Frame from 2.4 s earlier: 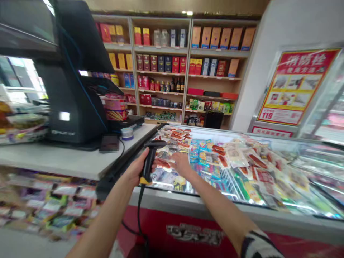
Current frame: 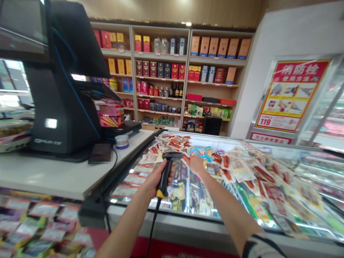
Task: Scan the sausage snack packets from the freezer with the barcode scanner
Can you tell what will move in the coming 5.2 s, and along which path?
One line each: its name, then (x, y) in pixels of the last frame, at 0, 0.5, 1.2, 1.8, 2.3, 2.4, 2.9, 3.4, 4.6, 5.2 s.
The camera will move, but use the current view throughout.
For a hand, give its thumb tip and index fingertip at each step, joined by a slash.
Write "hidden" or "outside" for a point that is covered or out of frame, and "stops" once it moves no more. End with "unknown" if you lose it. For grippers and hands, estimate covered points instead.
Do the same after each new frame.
black and yellow barcode scanner: (167, 171) (178, 171) (189, 170) (172, 166) (155, 168) (155, 168) (157, 170) (141, 172) (148, 173) (174, 176)
red sausage packet: (187, 160) (201, 156) (206, 158) (236, 155) (233, 156) stops
clear packet of dark snack: hidden hidden hidden hidden hidden hidden hidden (171, 158) (178, 165) (202, 158)
left hand: (168, 160)/(174, 168) (179, 160)/(185, 168) (189, 159)/(197, 168) (172, 156)/(178, 164) (154, 157)/(163, 164) (154, 158)/(163, 164) (156, 159)/(164, 166) (141, 163)/(147, 169) (148, 162)/(155, 170) (175, 165)/(183, 173)
right hand: (187, 159)/(190, 160) (203, 159)/(206, 160) (206, 160)/(210, 161) (236, 153)/(238, 152) (174, 159)/(174, 157) (175, 158)/(174, 159) (176, 158)/(176, 160) (176, 160)/(176, 160) (174, 173)/(174, 164) (200, 162)/(203, 152)

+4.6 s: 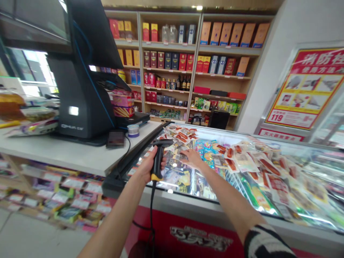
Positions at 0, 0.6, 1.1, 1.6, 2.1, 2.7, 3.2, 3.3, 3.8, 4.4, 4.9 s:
black and yellow barcode scanner: (159, 157) (182, 161) (192, 158) (198, 158) (202, 159) (206, 160) (183, 153) (175, 152) (159, 155) (160, 158) (178, 159)
clear packet of dark snack: (184, 154) (207, 148) (212, 149) (215, 148) (218, 146) (220, 147) (241, 146) (242, 146) hidden hidden hidden
clear packet of brown snack: hidden hidden hidden hidden hidden hidden hidden hidden (180, 151) (189, 153) (200, 146)
left hand: (158, 148)/(165, 155) (183, 151)/(190, 159) (193, 148)/(203, 156) (196, 145)/(208, 153) (203, 147)/(207, 156) (210, 151)/(209, 161) (186, 144)/(186, 153) (178, 142)/(178, 151) (161, 146)/(163, 154) (164, 149)/(166, 156) (181, 150)/(182, 160)
right hand: (180, 161)/(180, 153) (206, 152)/(209, 143) (210, 152)/(215, 144) (212, 150)/(220, 144) (215, 150)/(223, 143) (217, 151)/(225, 144) (238, 148)/(248, 143) (240, 147)/(248, 142) (183, 152)/(179, 149) (187, 160)/(190, 150) (200, 151)/(205, 142)

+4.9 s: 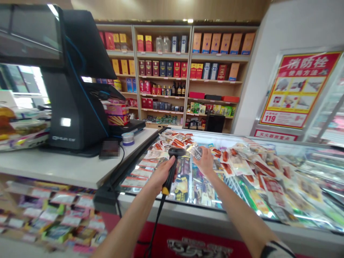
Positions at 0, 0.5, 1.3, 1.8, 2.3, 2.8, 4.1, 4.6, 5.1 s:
black and yellow barcode scanner: (172, 167) (183, 167) (169, 161) (152, 161) (129, 166) (142, 163) (172, 164) (178, 164) (194, 168)
clear packet of brown snack: (196, 151) (201, 151) (215, 153) (227, 151) hidden hidden hidden hidden hidden
red sausage packet: hidden hidden hidden hidden hidden hidden (194, 153) (206, 152) (211, 155)
left hand: (175, 157)/(177, 167) (184, 155)/(187, 164) (170, 151)/(174, 157) (153, 151)/(158, 156) (130, 156)/(136, 161) (143, 155)/(147, 160) (174, 154)/(177, 162) (181, 154)/(182, 162) (198, 156)/(200, 166)
right hand: (196, 156)/(200, 148) (199, 156)/(205, 148) (208, 159)/(211, 154) (218, 156)/(222, 152) (145, 158)/(146, 149) (163, 155)/(166, 152) (193, 158)/(197, 156) (206, 156)/(208, 151) (211, 158)/(214, 152)

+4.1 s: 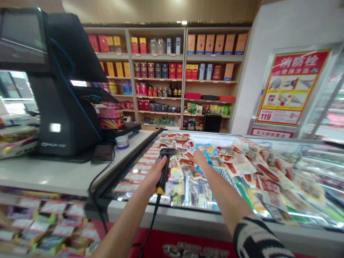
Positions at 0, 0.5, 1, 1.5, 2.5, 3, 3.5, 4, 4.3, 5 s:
black and yellow barcode scanner: (164, 167) (170, 167) (186, 170) (188, 169) (174, 169) (186, 170) (189, 170) (178, 169) (173, 171) (184, 172)
red sausage packet: (190, 155) (201, 153) (206, 156) (220, 152) hidden hidden hidden hidden hidden hidden
red sausage packet: (187, 162) (187, 162) (187, 162) (187, 162) (187, 163) (207, 156) (229, 151) (232, 154) (227, 151) (227, 151)
clear packet of dark snack: (190, 172) (190, 172) (190, 172) (190, 172) (190, 172) (190, 172) (190, 172) (190, 172) (190, 173) (207, 156)
left hand: (167, 157)/(170, 165) (173, 156)/(175, 165) (190, 158)/(193, 169) (191, 158)/(194, 168) (177, 159)/(179, 167) (189, 159)/(193, 166) (192, 158)/(196, 165) (181, 159)/(184, 166) (175, 161)/(180, 166) (186, 161)/(192, 168)
right hand: (189, 159)/(193, 158) (202, 157)/(203, 152) (206, 159)/(209, 153) (220, 155)/(224, 149) (186, 164)/(190, 163) (207, 160)/(210, 158) (228, 154)/(232, 154) (230, 154)/(233, 153) (187, 172)/(194, 165) (204, 161)/(209, 150)

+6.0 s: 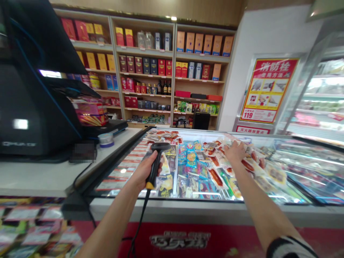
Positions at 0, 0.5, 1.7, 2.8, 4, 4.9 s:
black and yellow barcode scanner: (155, 162) (140, 166) (162, 163) (129, 163) (151, 160) (158, 156)
clear packet of pale yellow snack: (165, 165) (165, 165) (185, 148) hidden hidden hidden
red sausage packet: (154, 148) (154, 148) (154, 148) (154, 148) (180, 154) (198, 142)
left hand: (158, 153)/(162, 158) (142, 155)/(146, 162) (163, 152)/(170, 158) (130, 155)/(135, 160) (153, 150)/(157, 157) (159, 146)/(165, 152)
right hand: (228, 146)/(234, 142) (161, 160)/(168, 152) (185, 155)/(191, 144) (157, 147)/(156, 147) (179, 155)/(183, 155) (198, 145)/(201, 143)

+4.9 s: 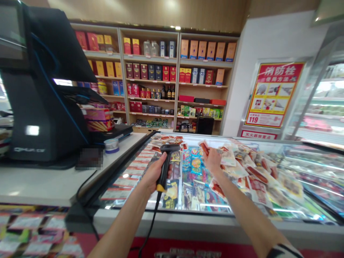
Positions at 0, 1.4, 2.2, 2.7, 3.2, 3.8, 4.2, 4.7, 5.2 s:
black and yellow barcode scanner: (165, 164) (155, 162) (167, 164) (165, 165) (163, 165) (166, 165) (171, 165) (162, 163) (146, 158)
red sausage packet: hidden (177, 151) (189, 154) (182, 171) (185, 164) (189, 155) (194, 153) (239, 149) hidden
left hand: (167, 154)/(172, 160) (157, 152)/(162, 158) (169, 153)/(171, 163) (167, 154)/(170, 161) (165, 154)/(169, 162) (168, 155)/(170, 164) (172, 154)/(178, 161) (164, 154)/(168, 161) (147, 150)/(151, 156)
right hand: (205, 152)/(208, 149) (181, 159)/(180, 157) (186, 156)/(187, 153) (187, 161)/(186, 155) (184, 165)/(181, 160) (188, 160)/(188, 150) (192, 156)/(194, 147) (234, 147)/(236, 146) (181, 134)/(185, 133)

